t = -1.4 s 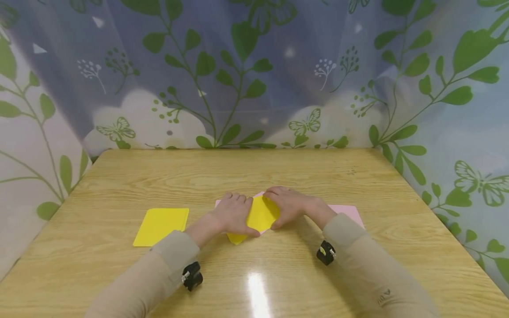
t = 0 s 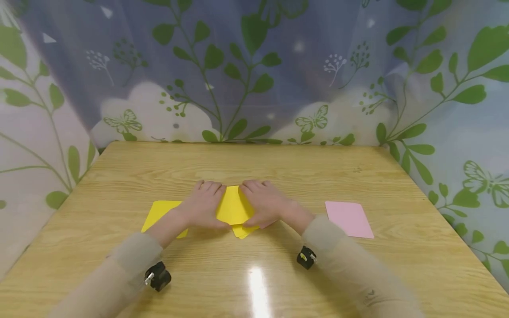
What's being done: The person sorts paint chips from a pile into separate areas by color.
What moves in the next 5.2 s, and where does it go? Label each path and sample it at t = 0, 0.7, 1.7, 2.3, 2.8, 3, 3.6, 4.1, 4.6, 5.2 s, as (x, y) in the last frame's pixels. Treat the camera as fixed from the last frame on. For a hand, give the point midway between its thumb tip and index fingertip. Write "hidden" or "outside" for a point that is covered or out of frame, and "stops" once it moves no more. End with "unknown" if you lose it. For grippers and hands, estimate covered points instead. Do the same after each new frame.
yellow paint chip: (233, 205) (202, 209) (171, 214) (164, 217) (164, 220) (164, 220) (169, 220) stops
left hand: (229, 204) (201, 208) (171, 212) (166, 215) (168, 217) (168, 216) (173, 207) (200, 198) (227, 205) (257, 208)
right hand: (242, 203) (213, 209) (184, 214) (178, 219) (177, 220) (177, 219) (187, 207) (228, 195) (259, 193) (272, 197)

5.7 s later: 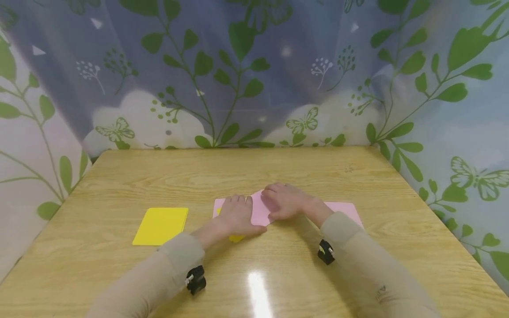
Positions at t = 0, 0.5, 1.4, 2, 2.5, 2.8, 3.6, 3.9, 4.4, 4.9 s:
pink paint chip: (260, 209) (260, 208) (262, 209) (281, 208) (311, 209) (326, 212) (338, 217) stops
left hand: (258, 211) (256, 209) (259, 208) (277, 210) (304, 210) (316, 212) (327, 215) (328, 215) (319, 212) (275, 190)
right hand: (265, 201) (263, 204) (265, 206) (284, 206) (311, 207) (326, 209) (338, 214) (338, 215) (331, 205) (302, 195)

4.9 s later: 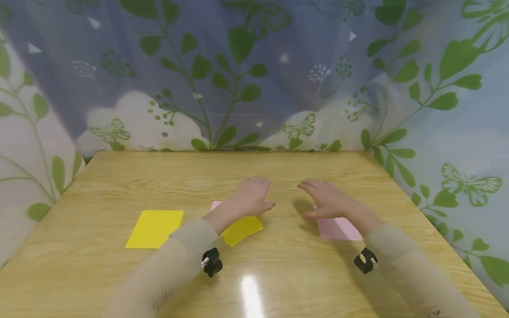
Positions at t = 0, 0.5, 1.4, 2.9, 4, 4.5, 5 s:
left hand: (272, 193) (232, 204) (230, 221) stops
right hand: (299, 198) (263, 199) (244, 213) (242, 216) (245, 215) (245, 216) (248, 222)

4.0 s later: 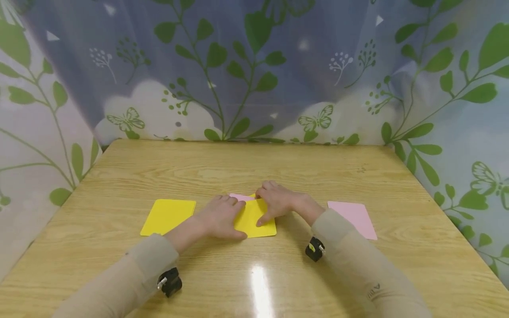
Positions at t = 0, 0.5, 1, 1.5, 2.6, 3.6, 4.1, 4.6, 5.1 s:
yellow paint chip: (253, 218) (254, 218) (254, 219) (253, 209) (189, 212) (165, 217) (169, 218) stops
left hand: (245, 218) (246, 217) (246, 216) (246, 209) (186, 211) (165, 213) (171, 211) (207, 201) (234, 208)
right hand: (257, 209) (257, 210) (261, 216) (261, 208) (203, 211) (180, 217) (185, 213) (226, 202) (251, 209)

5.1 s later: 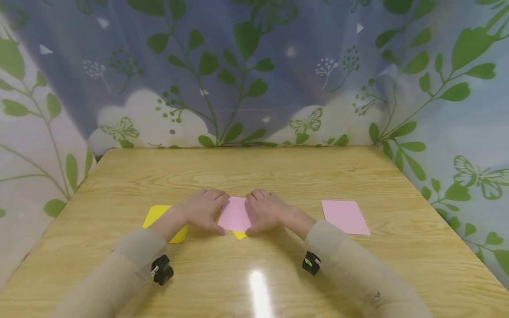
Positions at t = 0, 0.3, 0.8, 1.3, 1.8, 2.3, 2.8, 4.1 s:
pink paint chip: (236, 214) (237, 214) (238, 214) (240, 213) (242, 213) (241, 214) (240, 214) (303, 209)
left hand: (229, 210) (233, 212) (235, 210) (236, 210) (239, 210) (239, 210) (240, 210) (293, 207)
right hand: (247, 211) (249, 213) (250, 214) (251, 213) (253, 213) (249, 211) (247, 215) (311, 209)

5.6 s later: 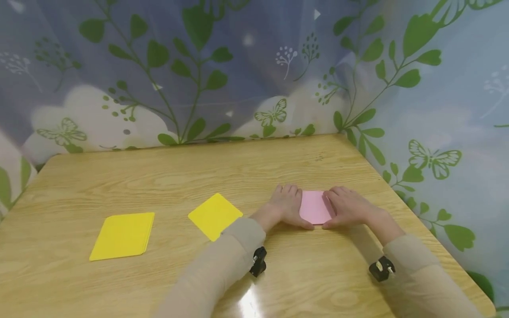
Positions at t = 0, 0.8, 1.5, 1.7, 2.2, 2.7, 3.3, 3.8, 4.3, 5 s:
left hand: (304, 205) (284, 194) (219, 192) (216, 196) (218, 201) (215, 206) (209, 209) stops
right hand: (320, 208) (307, 191) (250, 199) (233, 207) (213, 222) (226, 214) (231, 207) stops

